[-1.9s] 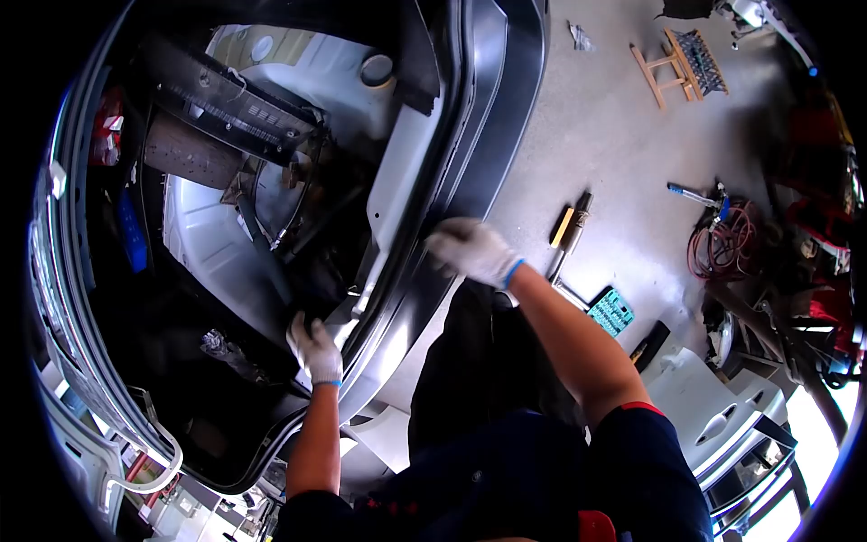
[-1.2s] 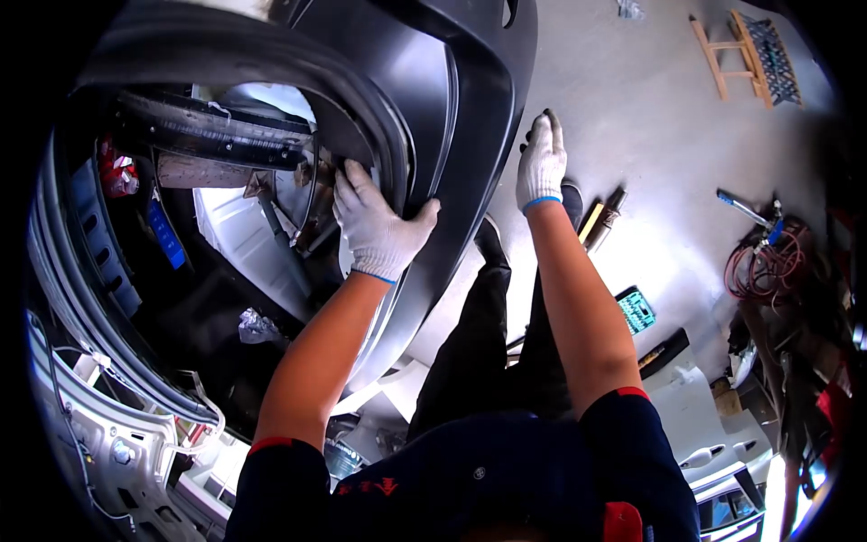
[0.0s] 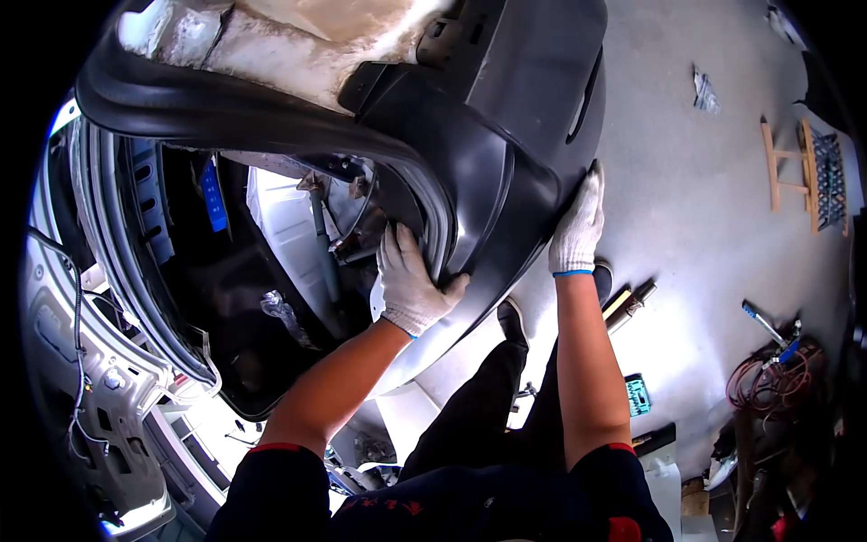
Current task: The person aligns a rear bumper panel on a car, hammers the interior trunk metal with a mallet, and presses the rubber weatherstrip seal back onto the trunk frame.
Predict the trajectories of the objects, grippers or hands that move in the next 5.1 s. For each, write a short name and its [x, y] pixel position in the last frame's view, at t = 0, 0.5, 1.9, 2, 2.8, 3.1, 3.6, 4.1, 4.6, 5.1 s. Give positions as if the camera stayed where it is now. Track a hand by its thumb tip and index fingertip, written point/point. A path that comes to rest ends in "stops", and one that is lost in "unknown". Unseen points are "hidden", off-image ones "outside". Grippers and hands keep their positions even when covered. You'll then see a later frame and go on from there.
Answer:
black rear bumper panel: [467, 298] [464, 315] [411, 364] [405, 367] [382, 380] [362, 393] [350, 406] [354, 405] [348, 415] [342, 424]
left hand: [458, 277]/[396, 224] [460, 277]/[399, 224] [373, 376]/[341, 351] [373, 374]/[342, 347] [367, 378]/[340, 351] [369, 375]/[340, 349] [361, 381]/[335, 361] [349, 393]/[321, 388] [373, 394]/[353, 390] [369, 397]/[354, 390]
right hand: [595, 176]/[595, 163] [593, 181]/[601, 161] [411, 377]/[424, 379] [412, 375]/[423, 378] [402, 374]/[419, 383] [383, 383]/[365, 373] [381, 371]/[356, 348] [381, 369]/[345, 351] [367, 378]/[326, 360] [362, 379]/[322, 360]

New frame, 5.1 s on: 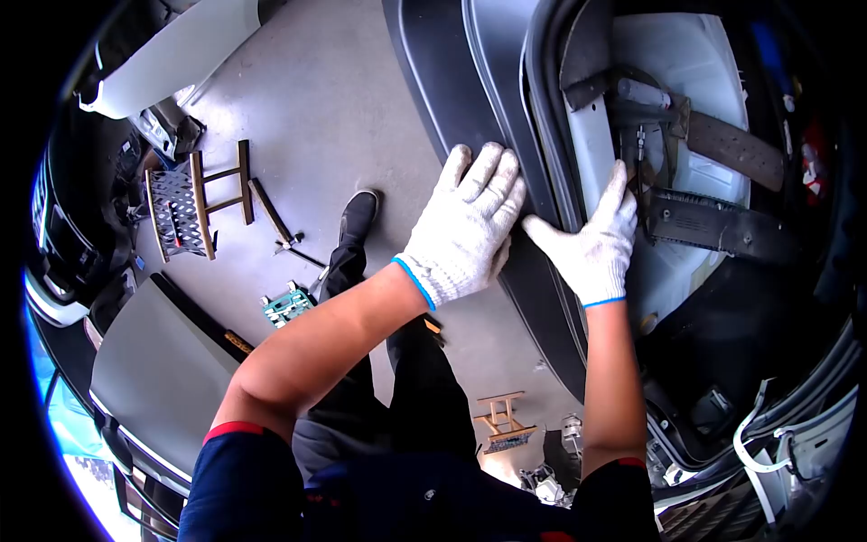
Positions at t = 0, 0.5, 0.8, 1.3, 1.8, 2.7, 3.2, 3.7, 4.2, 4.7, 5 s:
black rear bumper panel: [526, 264] [526, 267] [532, 280] [526, 281] [527, 283] [513, 248] [505, 234] [476, 225] [471, 218] [489, 265] [485, 259]
left hand: [501, 237]/[517, 179] [471, 138]/[482, 76] [479, 139]/[480, 78] [569, 48]/outside [566, 48]/outside unknown
right hand: [540, 223]/[629, 163] [532, 198]/[622, 133] [532, 199]/[619, 131] [529, 204]/[620, 137] [525, 202]/[617, 134] [531, 198]/[615, 119] [531, 200]/[613, 123] [527, 212]/[608, 138] [536, 205]/[613, 123] [539, 204]/[614, 127] [539, 204]/[607, 152]

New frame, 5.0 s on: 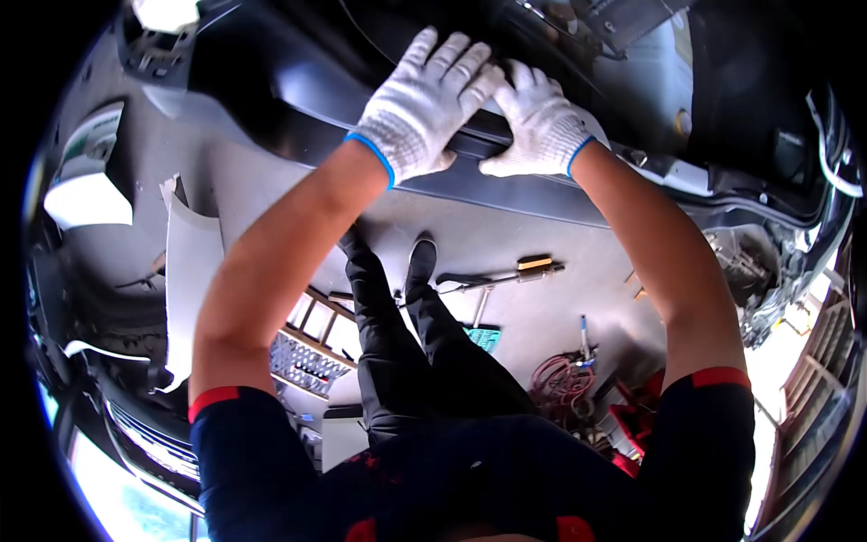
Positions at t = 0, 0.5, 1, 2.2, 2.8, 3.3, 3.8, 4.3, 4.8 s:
black rear bumper panel: [522, 194] [691, 220] stops
black rubber weatherstrip seal: [488, 133] [488, 133] [488, 133] [488, 133] [671, 203] [668, 195] [664, 243] [646, 128] [677, 181]
left hand: [446, 141]/[492, 64] [448, 144]/[507, 59] [445, 146]/[532, 78] [593, 168]/[599, 144] [594, 190]/[622, 150] [619, 195]/[632, 148] [700, 244]/[703, 229] [715, 173]/[707, 153] [719, 222]/[717, 207]
right hand: [497, 159]/[498, 74] [507, 166]/[510, 83] [568, 163]/[571, 122] [632, 154]/[625, 147] [708, 209]/[682, 219] [702, 201]/[683, 216] [710, 238]/[700, 246] [709, 218]/[702, 210] [709, 229]/[706, 220]

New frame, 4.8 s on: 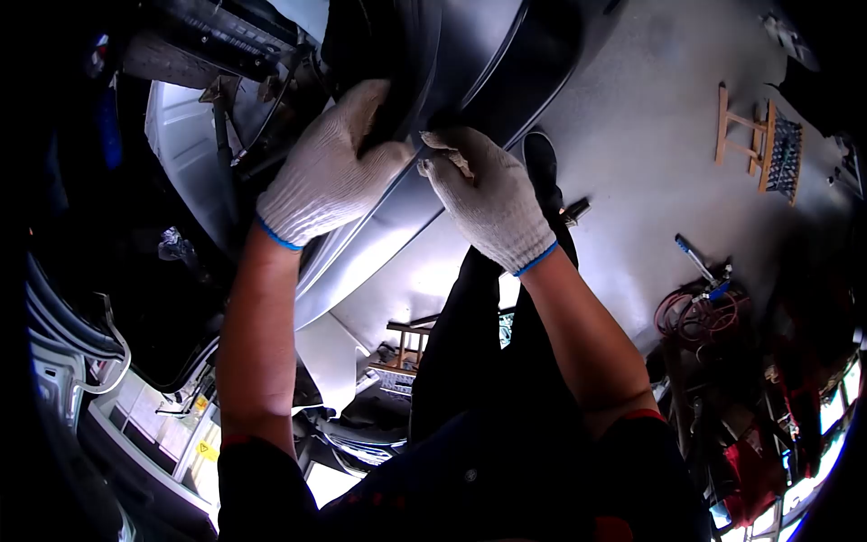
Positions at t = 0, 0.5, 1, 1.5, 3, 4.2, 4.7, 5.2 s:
black rear bumper panel: [393, 230] [393, 230] [393, 230] [393, 230] [393, 230] [397, 174] [450, 141] [448, 150]
black rubber weatherstrip seal: [406, 102] [460, 168] [603, 249] [612, 204] [619, 212] [606, 13] [450, 42] [419, 28]
dark felt trunk side liner: [359, 41] [359, 41] [359, 41] outside outside hidden hidden hidden
left hand: [404, 147]/[403, 101] [434, 261]/[409, 215] [407, 229]/[424, 163] [303, 50]/[311, 20] [306, 39]/[305, 10] unknown
right hand: [431, 166]/[434, 140] [538, 41]/[388, 62] [473, 206]/[506, 152] [492, 149]/[489, 84] [471, 149]/[431, 81] unknown

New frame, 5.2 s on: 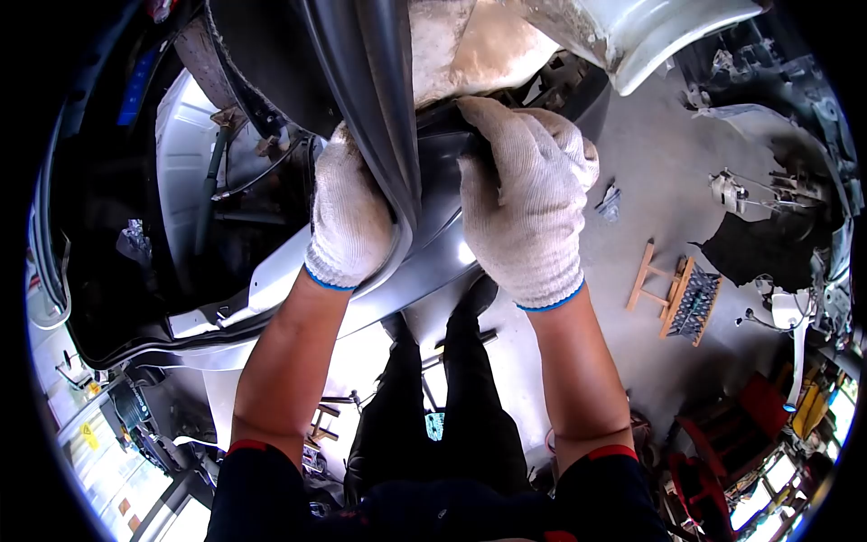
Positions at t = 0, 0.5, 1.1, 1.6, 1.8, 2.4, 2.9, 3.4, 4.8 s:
black rear bumper panel: [379, 301] [362, 306] [353, 309] [334, 323] [329, 325] [319, 326] [344, 315] stops
black rubber weatherstrip seal: [396, 176] [378, 167] [362, 158] [356, 145] [371, 116] [377, 119] [369, 140] [417, 227] [327, 297]
left hand: [331, 145]/[405, 95] [347, 121]/[385, 108] [335, 129]/[365, 92] [271, 99]/[344, 68] [450, 148]/[425, 60] [366, 145]/[388, 81] [303, 41]/[354, 36] outside [324, 282]/[329, 281]
right hand: [483, 156]/[471, 110] [489, 165]/[473, 112] [487, 162]/[472, 112] [482, 162]/[478, 109] [478, 167]/[479, 107] [478, 175]/[478, 110] [571, 357]/[578, 334] [505, 482]/[502, 475] [367, 519]/[369, 510]

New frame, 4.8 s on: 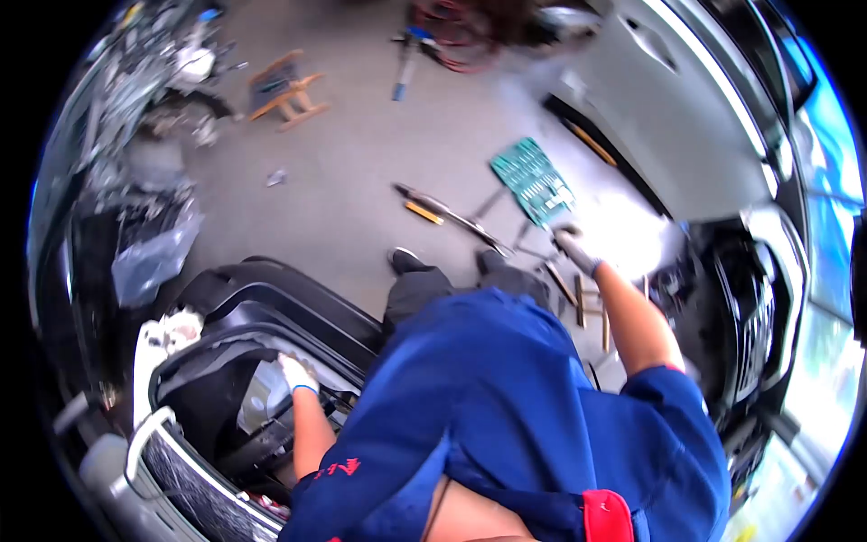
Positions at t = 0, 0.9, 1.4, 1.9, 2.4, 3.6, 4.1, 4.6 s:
metal-handled mallet: hidden hidden hidden hidden hidden [340, 424] [346, 439] [255, 403]
left hand: [277, 352]/[291, 349] [437, 400]/[440, 397] [418, 432]/[419, 427] [350, 392]/[355, 395] [364, 372]/[367, 375] [350, 425]/[353, 427] [360, 440]/[363, 438] [265, 418]/[269, 418]
right hand: [557, 240]/[553, 239] [520, 200]/[516, 196] [448, 269]/[443, 266] [553, 299]/[556, 296] [548, 293]/[550, 291] [472, 253]/[477, 250] [326, 263]/[331, 260] [258, 397]/[262, 394]

